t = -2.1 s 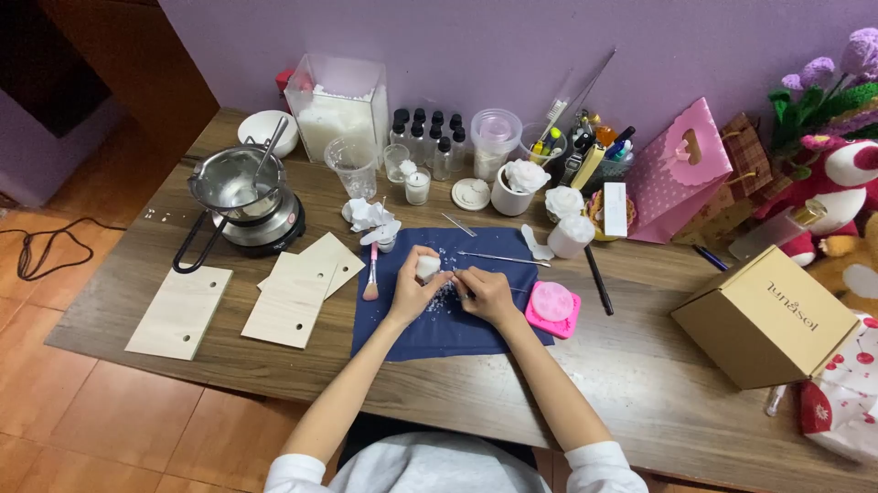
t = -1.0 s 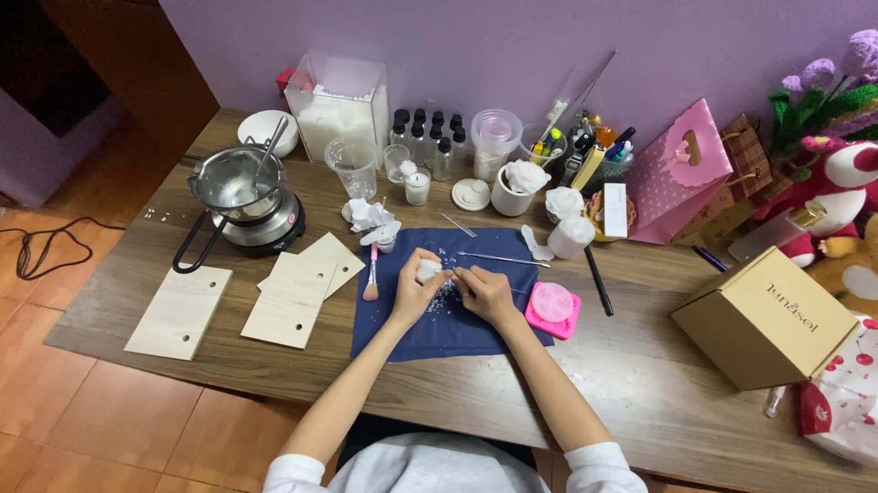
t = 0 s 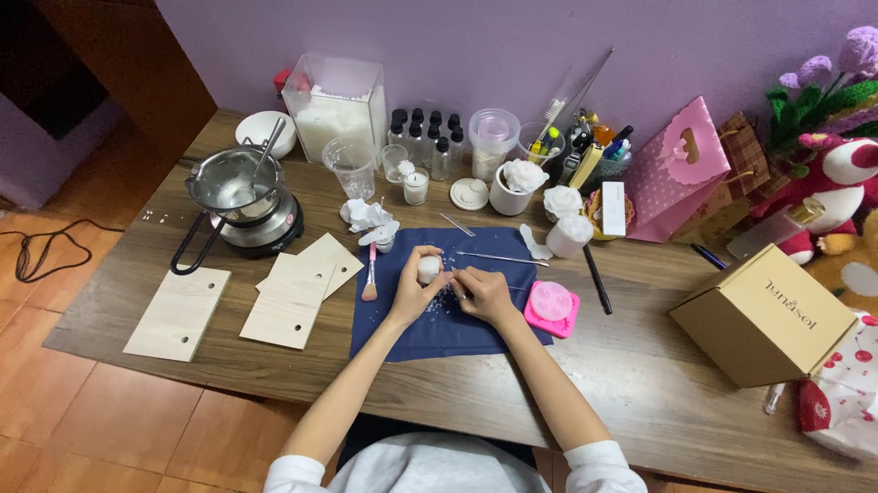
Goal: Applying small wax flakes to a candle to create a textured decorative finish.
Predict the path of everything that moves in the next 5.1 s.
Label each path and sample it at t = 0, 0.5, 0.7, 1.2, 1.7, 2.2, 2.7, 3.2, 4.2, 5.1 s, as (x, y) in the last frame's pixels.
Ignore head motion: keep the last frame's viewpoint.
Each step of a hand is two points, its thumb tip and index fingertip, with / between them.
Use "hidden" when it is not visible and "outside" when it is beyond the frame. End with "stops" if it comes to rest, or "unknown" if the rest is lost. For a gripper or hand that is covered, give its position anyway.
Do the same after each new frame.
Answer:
left hand: (452, 273)/(439, 254) (452, 274)/(438, 259) (452, 273)/(438, 260) (453, 276)/(441, 265) (454, 279)/(441, 268) (454, 279)/(441, 268) (453, 275)/(442, 271) (453, 274)/(441, 262) (453, 275)/(443, 268) (456, 275)/(443, 273)

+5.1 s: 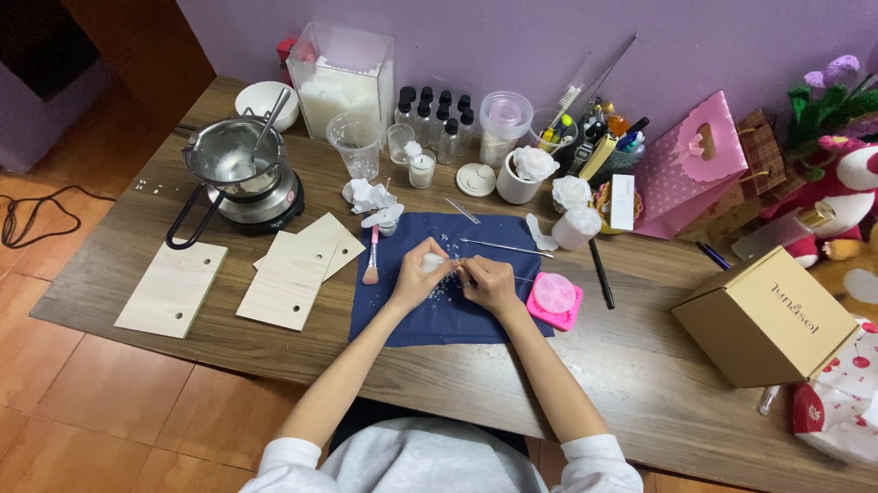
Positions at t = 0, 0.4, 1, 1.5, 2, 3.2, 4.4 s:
left hand: (460, 262)/(446, 260) (459, 263)/(443, 248) (457, 264)/(444, 255) (459, 266)/(444, 257) (460, 265)/(444, 250) (460, 265)/(445, 258) (427, 238)/(431, 244)

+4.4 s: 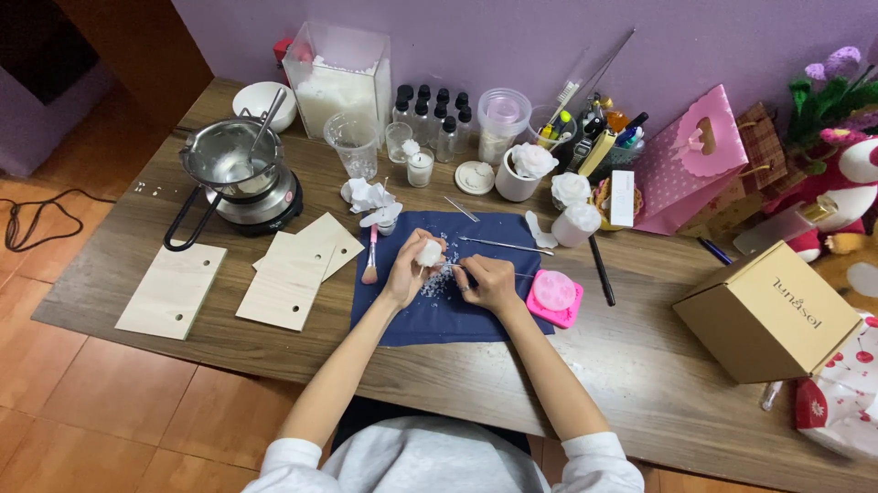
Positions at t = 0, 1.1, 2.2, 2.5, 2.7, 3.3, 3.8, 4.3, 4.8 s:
left hand: (426, 237)/(430, 242) (454, 257)/(438, 241) (449, 255)/(434, 246) (447, 256)/(431, 241) (445, 263)/(431, 239) (443, 259)/(437, 247) (429, 247)/(427, 235) (425, 241)/(427, 241) (452, 266)/(435, 246)

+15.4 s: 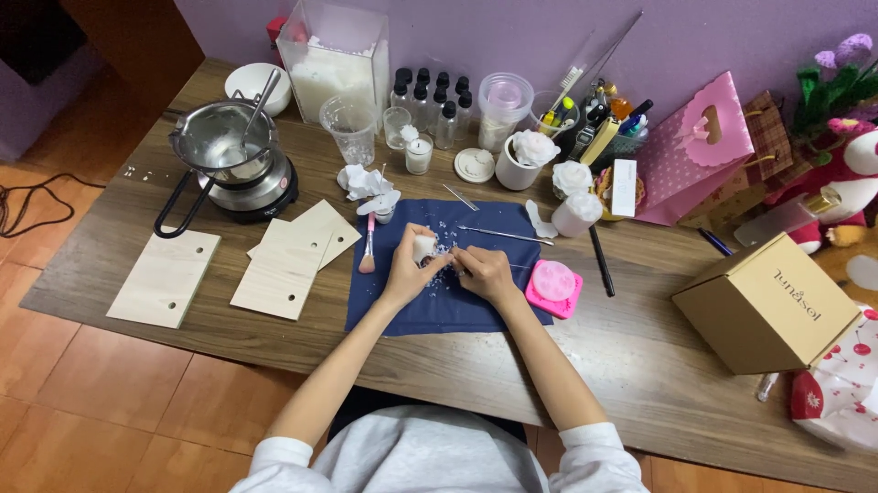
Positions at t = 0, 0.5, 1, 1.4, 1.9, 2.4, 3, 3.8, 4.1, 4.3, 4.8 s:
left hand: (452, 255)/(430, 239) (449, 255)/(433, 240) (451, 254)/(435, 246) (437, 246)/(423, 234) (425, 232)/(436, 234) (448, 254)/(438, 237) stops

